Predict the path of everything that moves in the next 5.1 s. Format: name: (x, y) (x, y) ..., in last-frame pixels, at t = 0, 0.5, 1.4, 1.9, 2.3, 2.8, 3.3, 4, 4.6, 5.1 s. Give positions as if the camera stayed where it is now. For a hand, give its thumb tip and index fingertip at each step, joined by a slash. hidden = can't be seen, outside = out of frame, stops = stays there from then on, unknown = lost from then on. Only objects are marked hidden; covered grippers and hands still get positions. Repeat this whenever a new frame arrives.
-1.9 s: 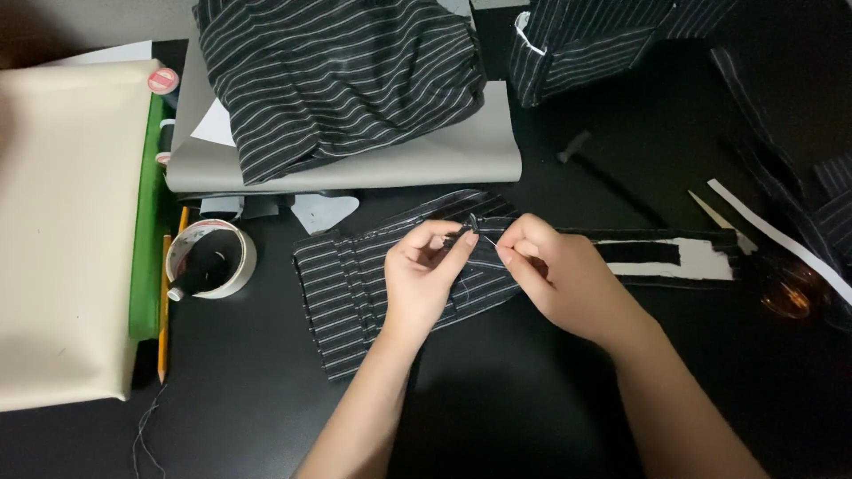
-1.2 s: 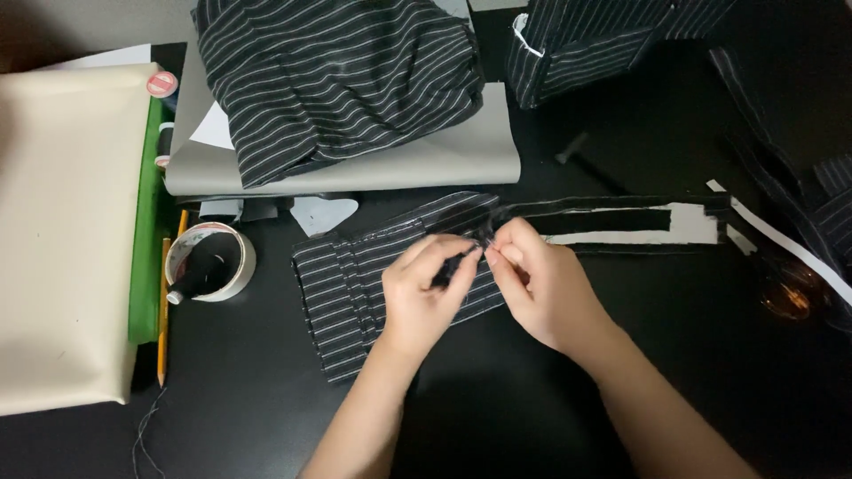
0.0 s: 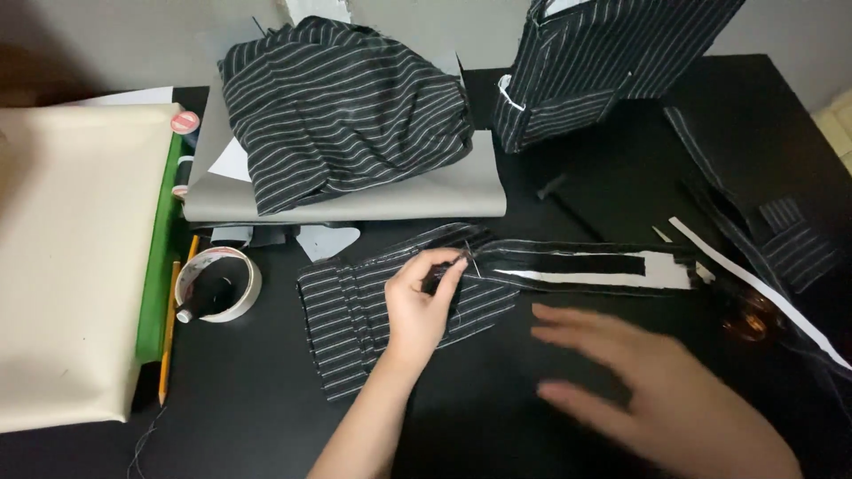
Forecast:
long black pinstriped fabric strap with white lining: (575, 266) (604, 267) (558, 296) (558, 307) (539, 289) (497, 272) (583, 264) (607, 318) (610, 316) (609, 305)
sewing needle with thread: (473, 259) (489, 275) hidden hidden hidden hidden hidden hidden hidden hidden
left hand: (464, 264)/(463, 258) (481, 278)/(488, 277) (461, 270)/(460, 262) (460, 272)/(460, 267) (454, 261)/(451, 252) (444, 257)/(442, 243) (469, 269)/(465, 254) (471, 264)/(466, 255) (481, 272)/(468, 258) (478, 277)/(469, 255)
right hand: (548, 397)/(526, 340) (497, 281)/(500, 271) (698, 212)/(698, 220) (740, 211)/(721, 202) (505, 303)/(549, 282) (509, 261)/(518, 288) (493, 270)/(531, 271) (509, 252)/(545, 260) stops

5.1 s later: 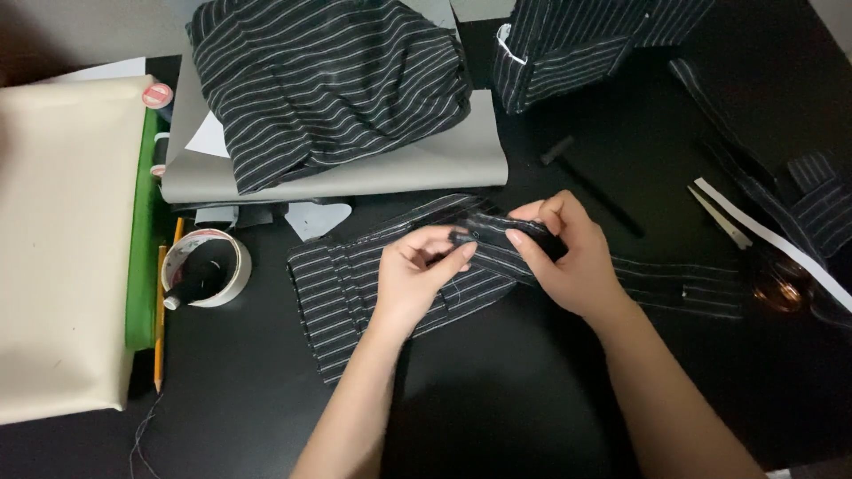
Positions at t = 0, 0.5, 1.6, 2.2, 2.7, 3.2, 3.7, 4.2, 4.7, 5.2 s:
long black pinstriped fabric strap with white lining: (620, 281) (630, 279) (608, 273) (602, 268) (601, 266) (595, 256) (595, 253) (599, 253) (546, 250) (563, 319)
sewing needle with thread: hidden hidden (482, 250) (480, 245) (481, 245) (476, 241) (477, 240) (477, 229) hidden hidden
left hand: (477, 252)/(467, 229) (470, 249)/(466, 241) (466, 244)/(461, 238) (467, 246)/(463, 236) (465, 244)/(462, 234) (462, 242)/(462, 231) (468, 252)/(476, 241) (471, 252)/(478, 246) (451, 235)/(447, 228) (488, 264)/(488, 255)
right hand: (504, 228)/(544, 236) (515, 224)/(555, 224) (506, 261)/(495, 254) (502, 265)/(489, 261) (504, 263)/(490, 258) (492, 260)/(484, 254) (491, 256)/(493, 263) (491, 256)/(501, 279) (555, 208)/(550, 195) (507, 263)/(506, 268)

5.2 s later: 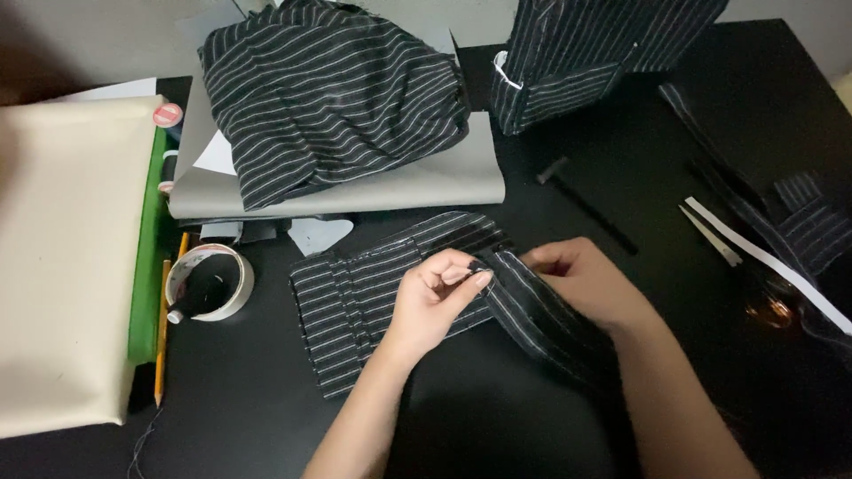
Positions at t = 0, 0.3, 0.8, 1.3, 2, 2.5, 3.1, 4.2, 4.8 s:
long black pinstriped fabric strap with white lining: (559, 333) (552, 330) (556, 328) (565, 333) (548, 261) (505, 278) (568, 290) (561, 327) (570, 330)
left hand: (486, 279)/(486, 270) (489, 279)/(489, 270) (484, 281)/(480, 271) (485, 281)/(485, 275) (457, 252)/(459, 232) (472, 265)/(468, 245) (467, 270)/(466, 245) (481, 271)/(469, 242) (483, 271)/(478, 245)
right hand: (505, 278)/(503, 282) (501, 270)/(501, 275) (684, 197)/(680, 183) (767, 199)/(755, 204) (523, 263)/(570, 269) (504, 256)/(527, 296) (560, 266)/(568, 269) (507, 259)/(538, 255) (508, 260)/(529, 259)

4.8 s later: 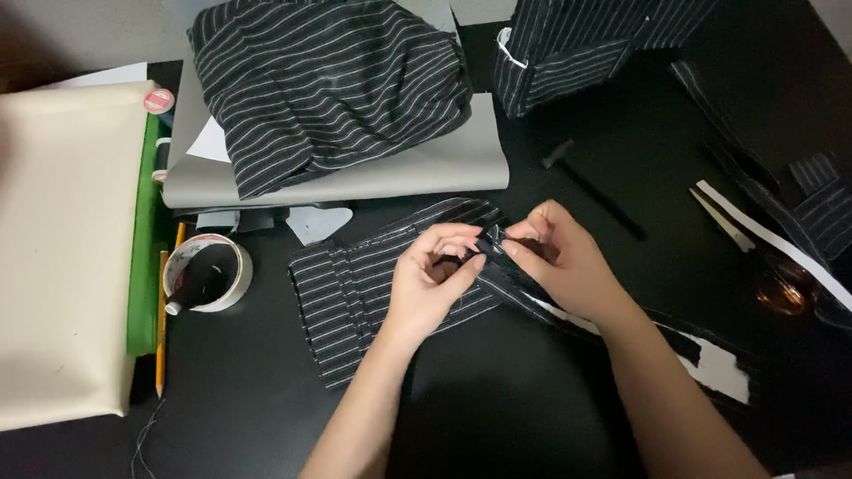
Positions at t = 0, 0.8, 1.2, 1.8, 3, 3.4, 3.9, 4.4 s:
long black pinstriped fabric strap with white lining: (575, 319) (574, 324) (573, 325) (576, 330) (536, 300) (499, 282) (610, 300) (598, 282)
left hand: (484, 259)/(479, 232) (484, 260)/(472, 231) (478, 253)/(465, 225) (481, 263)/(480, 253) (460, 246)/(461, 239) stops
right hand: (510, 248)/(532, 247) (505, 258)/(524, 253) (497, 264)/(527, 253) (502, 266)/(525, 262) (498, 258)/(495, 253) (498, 269)/(488, 269) (496, 270)/(486, 277) (491, 265)/(483, 273)

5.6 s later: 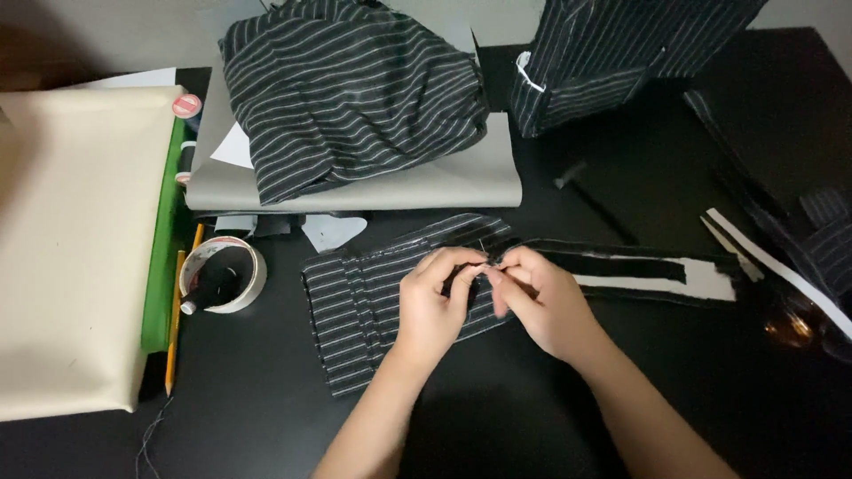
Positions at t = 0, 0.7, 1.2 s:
long black pinstriped fabric strap with white lining: (606, 271) (659, 294) (646, 296)
sewing needle with thread: (485, 253) (512, 251) hidden
left hand: (481, 261)/(486, 258) (498, 275)/(498, 276) (507, 289)/(514, 290)
right hand: (492, 276)/(490, 284) (528, 262)/(534, 246) (518, 284)/(514, 288)

